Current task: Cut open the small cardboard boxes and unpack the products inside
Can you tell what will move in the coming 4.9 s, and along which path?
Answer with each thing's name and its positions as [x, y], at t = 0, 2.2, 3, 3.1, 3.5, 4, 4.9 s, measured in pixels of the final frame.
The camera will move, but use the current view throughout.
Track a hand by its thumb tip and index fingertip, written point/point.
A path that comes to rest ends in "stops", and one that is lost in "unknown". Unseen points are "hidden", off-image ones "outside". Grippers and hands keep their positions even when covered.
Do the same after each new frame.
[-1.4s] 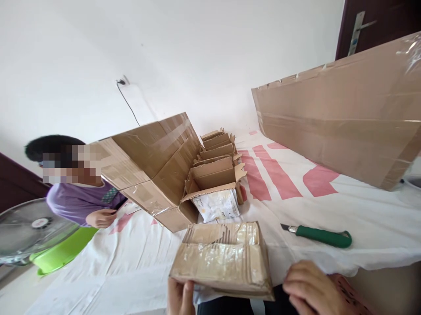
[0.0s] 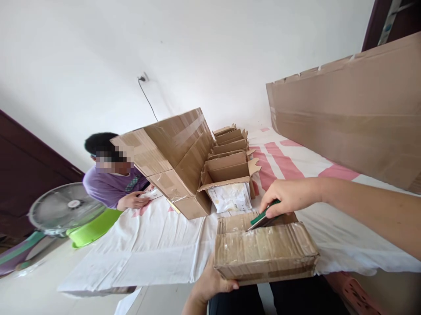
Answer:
small taped cardboard box: [264, 249] [255, 245] [253, 240] [253, 239] [254, 239] [255, 238] [249, 236]
green utility knife: [264, 215] [358, 227] stops
left hand: [238, 287]/[237, 240] [235, 273]/[229, 239] [234, 272]/[229, 238] [234, 272]/[229, 239] [235, 273]/[230, 238] [235, 273]/[228, 235] [236, 269]/[232, 244]
right hand: [269, 216]/[262, 221] [296, 255]/[288, 253] [276, 215]/[273, 216] [276, 215]/[273, 216] [279, 218]/[263, 217] [288, 220]/[285, 232] [359, 257]/[344, 253]

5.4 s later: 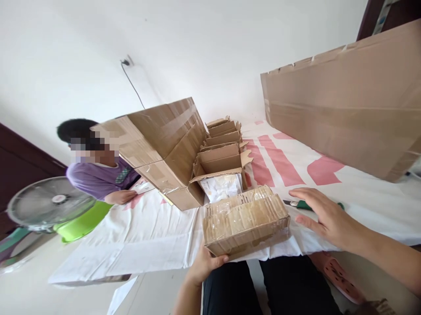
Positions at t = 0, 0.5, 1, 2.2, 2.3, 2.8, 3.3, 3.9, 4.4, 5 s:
small taped cardboard box: [246, 222] [246, 232] [239, 227] [241, 226] [241, 226] [246, 221] stops
left hand: [227, 256]/[224, 228] [226, 254]/[218, 223] [214, 244]/[215, 225] [225, 245]/[229, 233] [225, 246]/[230, 234] [226, 243]/[230, 232] [229, 221]/[227, 211] [214, 227]/[221, 215] [200, 219]/[203, 206] [219, 215]/[226, 206]
right hand: [295, 215]/[289, 195] [284, 249]/[275, 235] [270, 238]/[263, 224] [265, 233]/[263, 221] [263, 231]/[259, 211] [265, 234]/[257, 190] [264, 233]/[257, 194] [265, 228]/[258, 194] [264, 227]/[258, 194] [262, 230]/[257, 195]

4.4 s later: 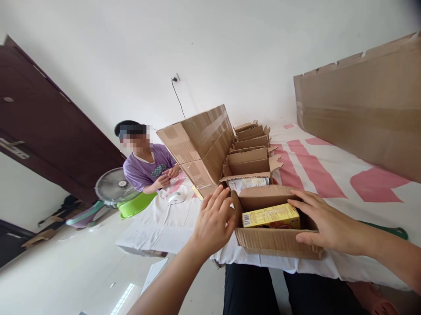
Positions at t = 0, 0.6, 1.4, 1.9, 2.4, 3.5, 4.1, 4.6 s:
small taped cardboard box: [278, 225] [280, 224] [281, 237] [281, 237] [281, 237] hidden [247, 191] [253, 192]
yellow snack box: [272, 217] [276, 216] [285, 216] [274, 177] [254, 167] [349, 273] [270, 225] [266, 229]
left hand: [231, 214]/[234, 203] [249, 213]/[256, 206] [267, 217]/[270, 199] [256, 173]/[243, 152] [247, 169]/[241, 162] unknown
right hand: [295, 235]/[288, 200] [293, 237]/[288, 201] [313, 221]/[292, 184] [287, 187]/[283, 168] [266, 172]/[266, 157] [371, 290]/[345, 258] [292, 233]/[285, 216] [288, 239]/[281, 217]

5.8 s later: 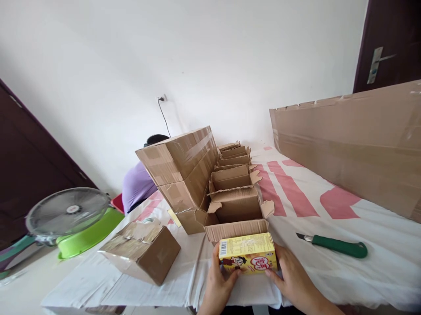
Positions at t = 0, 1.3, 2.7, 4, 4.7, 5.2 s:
small taped cardboard box: [237, 215] [237, 215] [237, 215] [239, 210] [239, 197] [237, 193]
yellow snack box: [247, 254] [237, 251] [237, 245] [245, 240] [243, 219] [239, 215]
left hand: [236, 268]/[222, 242] [227, 261]/[215, 244] [227, 254]/[218, 239] [234, 252]/[223, 236] [234, 233]/[228, 218] [229, 228]/[222, 218]
right hand: [268, 268]/[264, 244] [270, 273]/[263, 249] [270, 273]/[264, 249] [245, 201]/[241, 186] [245, 190]/[239, 180] [243, 187]/[237, 176]

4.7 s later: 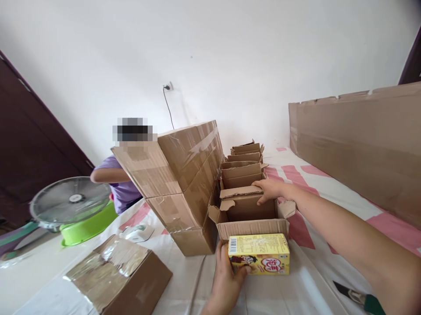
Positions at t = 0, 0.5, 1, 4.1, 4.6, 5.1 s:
green utility knife: [363, 300] [363, 300] [363, 300] [363, 300] [388, 306] [383, 253]
yellow snack box: [259, 255] [253, 245] [252, 245] [256, 254] stops
small taped cardboard box: [120, 278] [120, 278] [120, 278] outside outside outside
left hand: [243, 265]/[236, 243] [236, 256]/[228, 240] [237, 256]/[233, 245] outside/[191, 291] outside outside
right hand: [259, 206]/[252, 190] [256, 199]/[249, 183] [252, 193]/[249, 179] unknown

